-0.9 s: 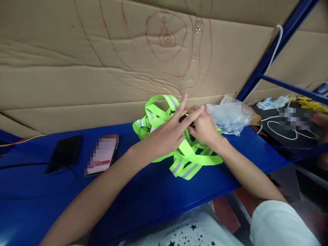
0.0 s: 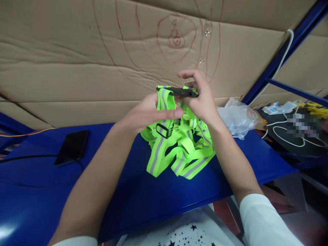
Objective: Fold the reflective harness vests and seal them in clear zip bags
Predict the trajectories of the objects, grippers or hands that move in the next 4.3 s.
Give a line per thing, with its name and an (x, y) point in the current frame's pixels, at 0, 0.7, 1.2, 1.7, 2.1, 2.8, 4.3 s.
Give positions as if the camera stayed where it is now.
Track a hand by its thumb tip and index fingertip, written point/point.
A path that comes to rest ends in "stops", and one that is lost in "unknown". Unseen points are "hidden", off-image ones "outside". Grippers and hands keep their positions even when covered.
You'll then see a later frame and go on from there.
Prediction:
neon green reflective harness vest: (173, 120) (169, 115) (170, 118) (176, 116) (177, 115) (176, 117) (175, 106)
left hand: (184, 111)/(181, 103) (180, 99)/(172, 86) (179, 108)/(173, 93) (184, 110)/(182, 99) (187, 114)/(194, 108) (172, 118)/(181, 91) (184, 113)/(191, 109)
right hand: (182, 97)/(178, 75) (171, 96)/(173, 94) (166, 102)/(167, 95) (176, 99)/(174, 90) (178, 100)/(176, 85) (188, 112)/(174, 87) (173, 95)/(174, 78)

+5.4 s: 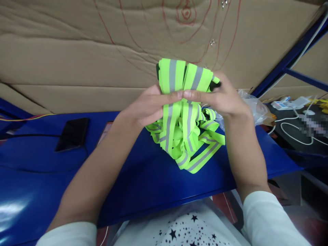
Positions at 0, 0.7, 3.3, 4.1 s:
neon green reflective harness vest: (183, 89) (179, 97) (156, 63) (193, 66)
left hand: (186, 93)/(190, 77) (174, 94)/(181, 75) unknown
right hand: (184, 97)/(183, 91) (186, 120)/(164, 73) (175, 113)/(166, 93) (190, 80)/(198, 46)

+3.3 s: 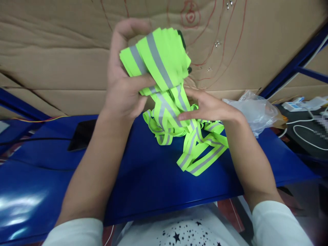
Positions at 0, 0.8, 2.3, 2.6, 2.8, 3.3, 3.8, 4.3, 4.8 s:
neon green reflective harness vest: (159, 67) (196, 70) (188, 94) (188, 94) (190, 88) (191, 93) (182, 92) (181, 87) (174, 95)
right hand: (177, 116)/(169, 96) (192, 83)/(200, 50) (190, 110)/(185, 100) (193, 105)/(185, 90) (197, 95)/(187, 83) (191, 108)/(183, 78) (185, 105)/(167, 90) (182, 92)/(184, 51) (178, 117)/(176, 71)

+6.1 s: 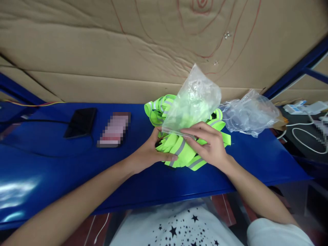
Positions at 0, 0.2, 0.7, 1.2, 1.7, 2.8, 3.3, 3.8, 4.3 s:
neon green reflective harness vest: (176, 149) (174, 148) (170, 136) (143, 115) (169, 133) (171, 128) (162, 128) (165, 125) (172, 131)
clear zip bag: (192, 103) (183, 103) (174, 108) (144, 81) (160, 94) (156, 118) (142, 109) (146, 116) (158, 126)
left hand: (179, 157)/(171, 129) (179, 155)/(175, 133) (173, 143)/(164, 128) (153, 120)/(139, 111) (164, 141)/(164, 125) (177, 138)/(176, 122) (163, 126)/(162, 114) (171, 136)/(178, 126) (171, 154)/(169, 146)
right hand: (186, 138)/(179, 132) (188, 140)/(178, 136) (192, 134)/(186, 133) (174, 155)/(170, 159) (172, 150)/(173, 136) (182, 130)/(188, 127) (174, 140)/(184, 135) (179, 139)/(183, 132) (187, 138)/(186, 129)

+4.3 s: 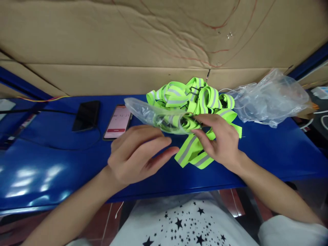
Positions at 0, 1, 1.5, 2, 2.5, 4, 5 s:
neon green reflective harness vest: (176, 123) (172, 137) (170, 152) (168, 152) (170, 156) (181, 159) (171, 162)
clear zip bag: (160, 118) (163, 137) (161, 159) (162, 163) (165, 165) (183, 165) (172, 165)
left hand: (176, 149)/(173, 141) (186, 147)/(182, 132) (182, 153)/(184, 132) (178, 160)/(182, 127) (184, 151)/(183, 135) (178, 157)/(176, 145) (171, 155)/(167, 132)
right hand: (193, 131)/(193, 121) (186, 141)/(176, 138) (189, 146)/(176, 138) (185, 149)/(186, 132) (187, 146)/(173, 137) (178, 138)/(184, 138) (185, 145)/(178, 152)

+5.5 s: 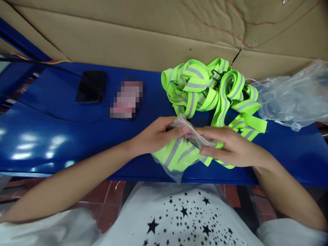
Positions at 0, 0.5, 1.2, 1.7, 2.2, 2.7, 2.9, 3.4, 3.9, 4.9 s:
neon green reflective harness vest: (177, 152) (172, 160) (194, 151) (186, 152) (188, 161) (186, 158) (183, 162) (180, 163) (174, 163) (177, 158)
clear zip bag: (179, 148) (178, 151) (197, 142) (191, 143) (194, 155) (190, 150) (186, 155) (184, 155) (179, 151) (182, 147)
left hand: (194, 130)/(194, 133) (192, 128)/(195, 128) (183, 144)/(197, 129) (186, 140)/(193, 113) (188, 144)/(200, 130) (191, 131)/(196, 127) (190, 130)/(194, 132) (185, 123)/(188, 130) (177, 112)/(177, 128) (170, 108)/(176, 121)

